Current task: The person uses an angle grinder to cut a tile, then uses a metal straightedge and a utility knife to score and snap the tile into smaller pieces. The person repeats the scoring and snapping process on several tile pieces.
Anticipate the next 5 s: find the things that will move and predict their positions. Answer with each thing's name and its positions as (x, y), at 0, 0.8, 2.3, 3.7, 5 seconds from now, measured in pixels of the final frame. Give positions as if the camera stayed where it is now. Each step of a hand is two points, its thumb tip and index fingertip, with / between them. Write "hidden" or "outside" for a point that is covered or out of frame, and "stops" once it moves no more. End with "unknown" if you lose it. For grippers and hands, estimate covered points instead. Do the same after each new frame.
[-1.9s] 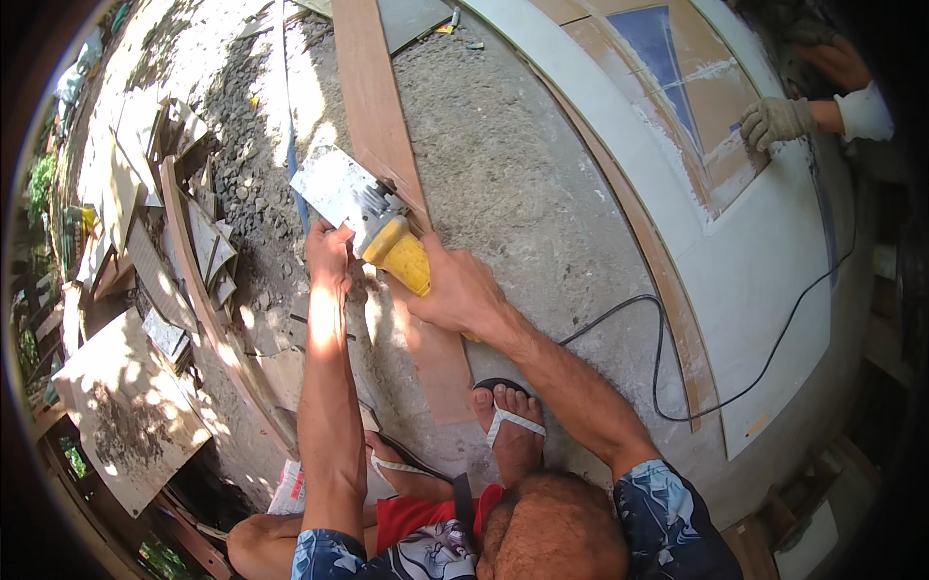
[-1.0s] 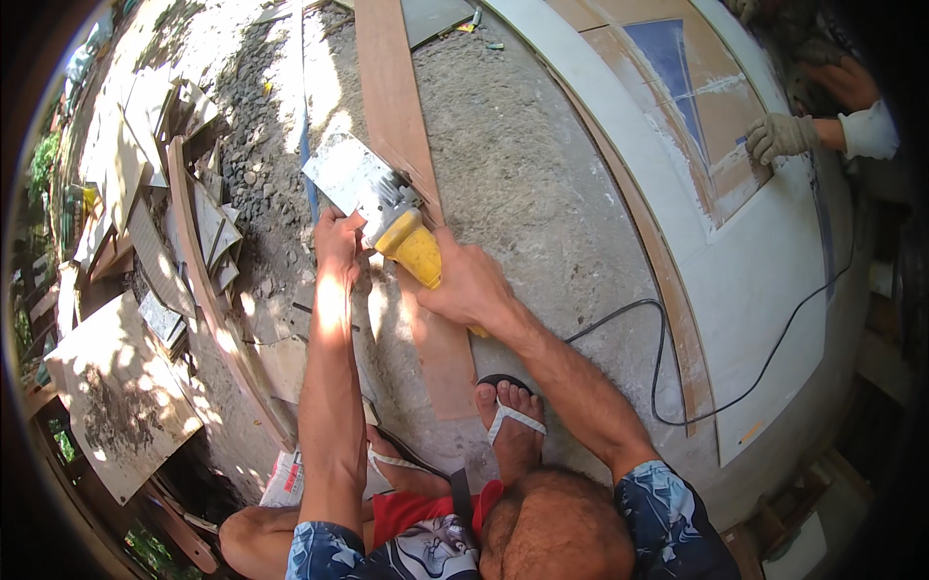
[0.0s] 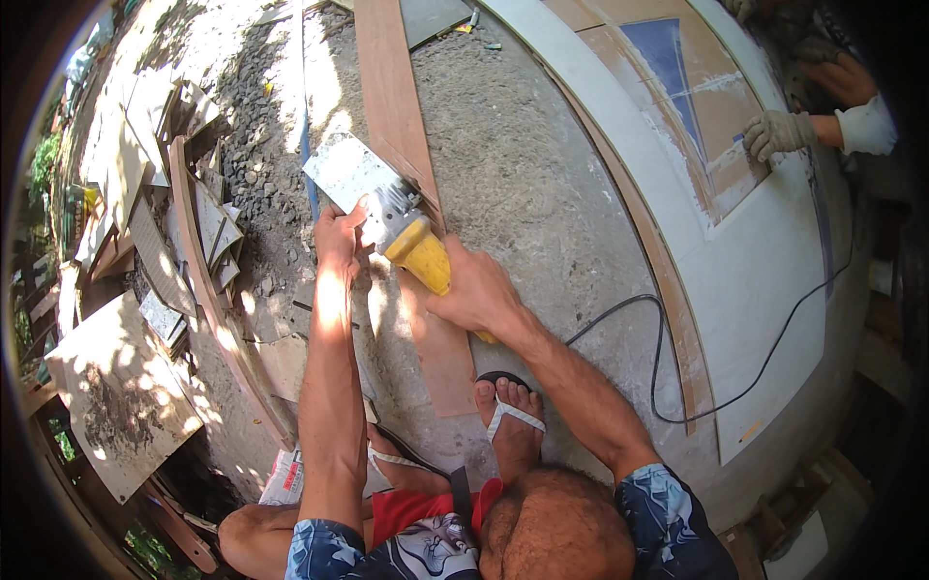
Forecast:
yellow angle grinder: (418, 251) (493, 309) (501, 310) (672, 319) (780, 265)
white rectangular tile: (354, 183) (284, 239) (393, 242) (417, 250) (417, 250)
left hand: (362, 201)/(355, 207) (291, 293)/(282, 248) (395, 271)/(384, 260) (553, 323)/(539, 268) (289, 373)/(276, 340)
right hand: (434, 296)/(450, 256) (510, 340)/(523, 301) (512, 339)/(528, 301) (612, 331)/(623, 311) (751, 259)/(766, 279)

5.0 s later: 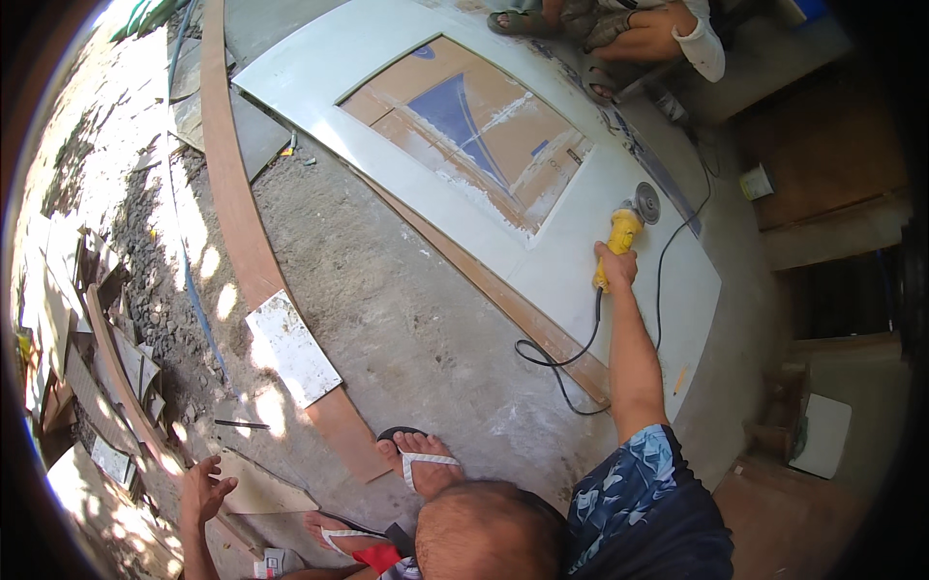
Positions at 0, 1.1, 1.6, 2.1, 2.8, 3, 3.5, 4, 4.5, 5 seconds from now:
yellow angle grinder: (623, 233) (630, 232) (588, 280) stops
white rectangular tile: (293, 348) (293, 348) (293, 348) (302, 342) (263, 385) (263, 385) (298, 348) (312, 349) (270, 371) (278, 374)
large beige broken tile: (263, 487) (263, 487) (263, 487) (263, 487) (262, 465) (255, 476) (254, 439) (301, 345) (293, 352) (299, 353)
thin black scoring tool: (241, 423) (241, 423) (241, 423) (241, 423) (242, 412) (239, 401) (328, 296) (352, 288) (313, 337) (322, 348)
left hand: (232, 484)/(213, 460) (252, 486)/(235, 464) (285, 469)/(271, 458) (258, 477)/(245, 477) (278, 483)/(280, 489) (271, 492)/(271, 491) (283, 470)/(273, 458) (307, 383)/(302, 382) (282, 376)/(267, 365) (305, 377)/(291, 376)
right hand: (596, 244)/(622, 252) (602, 260)/(648, 256) (375, 334)/(385, 283) (333, 338)/(351, 313) (264, 418)/(258, 401) (278, 410)/(272, 400) (326, 312)/(347, 308) (353, 306)/(360, 307) (326, 354)/(326, 331) (334, 374)/(335, 335)

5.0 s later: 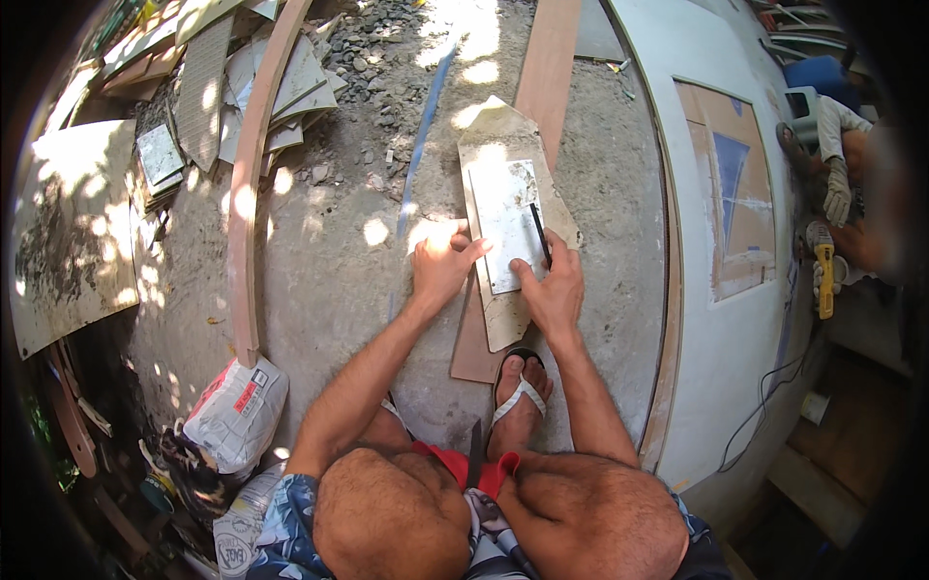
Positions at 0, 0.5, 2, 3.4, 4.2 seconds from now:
thin black scoring tool: (541, 236) (543, 233) (555, 255) (504, 205) (503, 201)
left hand: (489, 243)/(463, 229) (475, 169)/(478, 161) (486, 231)/(474, 220) (502, 241)/(473, 219) (500, 247)/(471, 218)
right hand: (518, 264)/(547, 235) (518, 263)/(552, 243) (542, 278)/(553, 270) (512, 223)/(511, 202) (516, 227)/(512, 206)

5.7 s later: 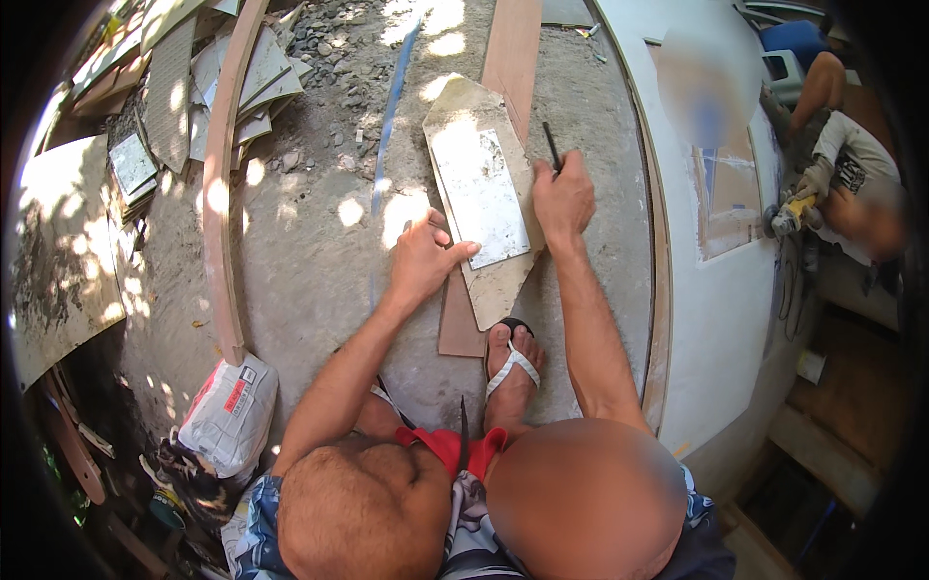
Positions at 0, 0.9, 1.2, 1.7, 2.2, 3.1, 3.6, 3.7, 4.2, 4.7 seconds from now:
white rectangular tile: (480, 196) (523, 191) (557, 171) (502, 167) (481, 201) (488, 200) (485, 198) (487, 198) (489, 202) (484, 193)
thin black scoring tool: (553, 151) (570, 173) (592, 167) (484, 189) (536, 205) (535, 210) (570, 199) (574, 198) (540, 196) (505, 152)
left hand: (475, 248)/(443, 232) (467, 265)/(431, 217) (496, 258)/(494, 211) (414, 154)/(403, 140) (458, 218)/(437, 178) (460, 220)/(441, 166) (474, 223)/(426, 157) (486, 220)/(433, 150) (498, 226)/(454, 160) (492, 226)/(459, 159)
right hand: (532, 167)/(554, 175) (540, 203)/(555, 199) (567, 185)/(581, 186) (507, 212)/(514, 200) (511, 228)/(533, 202) (519, 226)/(531, 201) (556, 214)/(561, 199) (565, 215)/(557, 206) (549, 213)/(534, 195) (510, 176)/(515, 165)

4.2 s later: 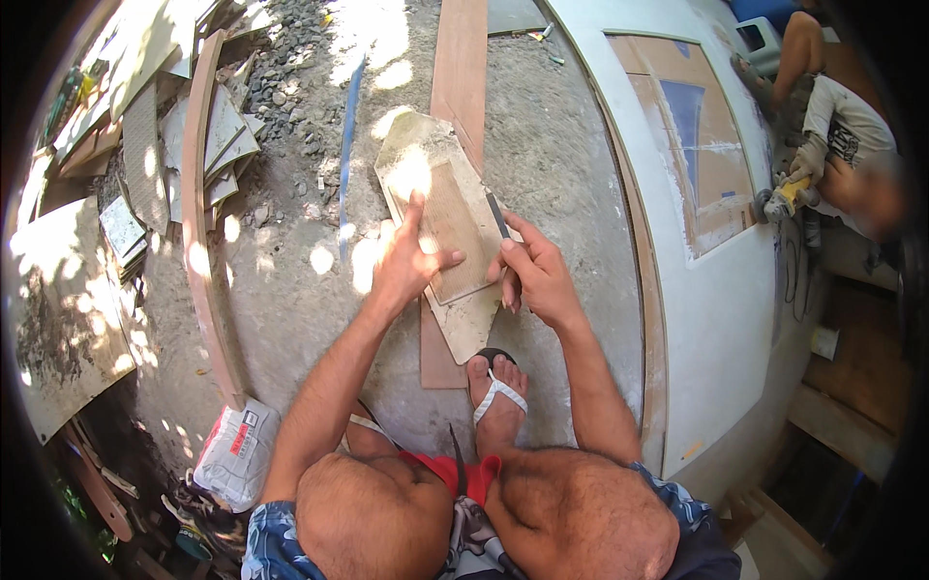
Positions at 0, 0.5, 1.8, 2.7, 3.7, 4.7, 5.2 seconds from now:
thin black scoring tool: (499, 222) (461, 178) (497, 282) (478, 180) (473, 177) (459, 178) (519, 289)
left hand: (462, 257)/(413, 193) (457, 257)/(416, 192) (455, 275)/(421, 205) (455, 276)/(418, 209) (461, 274)/(420, 205) (456, 276)/(422, 203) (453, 269)/(413, 208)
right hand: (509, 239)/(495, 220) (469, 203)/(474, 190) (503, 314)/(503, 287) (478, 199)/(484, 192) (478, 190)/(487, 199) (469, 200)/(476, 202) (519, 315)/(537, 321)

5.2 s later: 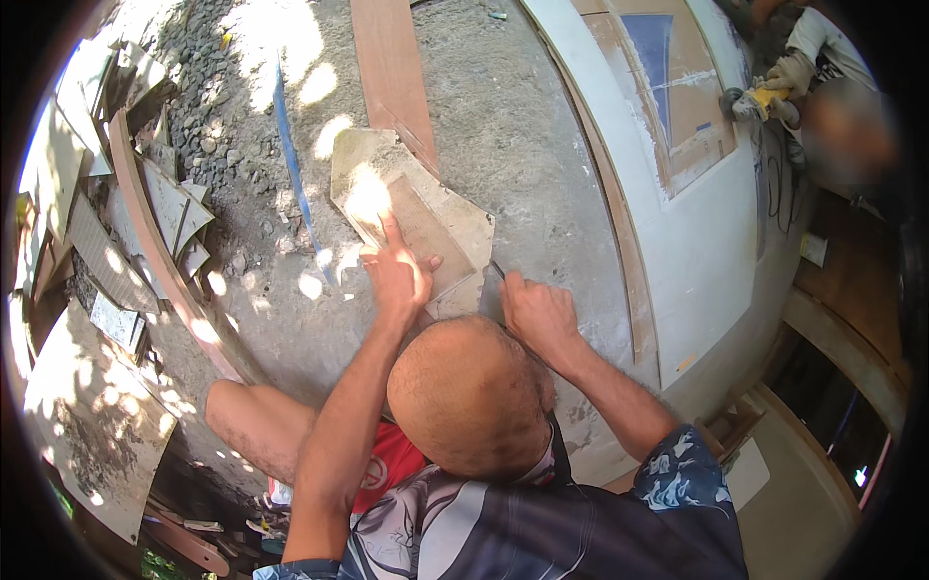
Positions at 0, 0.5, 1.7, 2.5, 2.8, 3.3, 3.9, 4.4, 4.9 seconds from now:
white rectangular tile: (422, 239) (408, 224) (418, 225) (413, 223) (428, 234) (422, 237) (405, 226) (383, 226) (417, 237)
large beige broken tile: (420, 226) (420, 226) (420, 226) (420, 226) (420, 226) (420, 226) (413, 228) (379, 225) (405, 238)
thin black scoring tool: (498, 270) (420, 179) (448, 211) (425, 186) (523, 312) (512, 241) (494, 225) (469, 147) (452, 142)
left hand: (433, 257)/(380, 209) (436, 265)/(384, 214) (436, 261)/(388, 208) (440, 263)/(388, 204) (440, 258)/(387, 204) (435, 257)/(380, 205) (386, 207)/(304, 183) (349, 238)/(327, 226) (390, 262)/(369, 261)
right hand: (502, 297)/(519, 296) (433, 202)/(444, 201) (457, 235)/(471, 235) (442, 212)/(449, 206) (516, 327)/(530, 321) (492, 263)/(511, 262) (456, 252)/(488, 240) (440, 205)/(468, 176) (446, 200)/(458, 162)

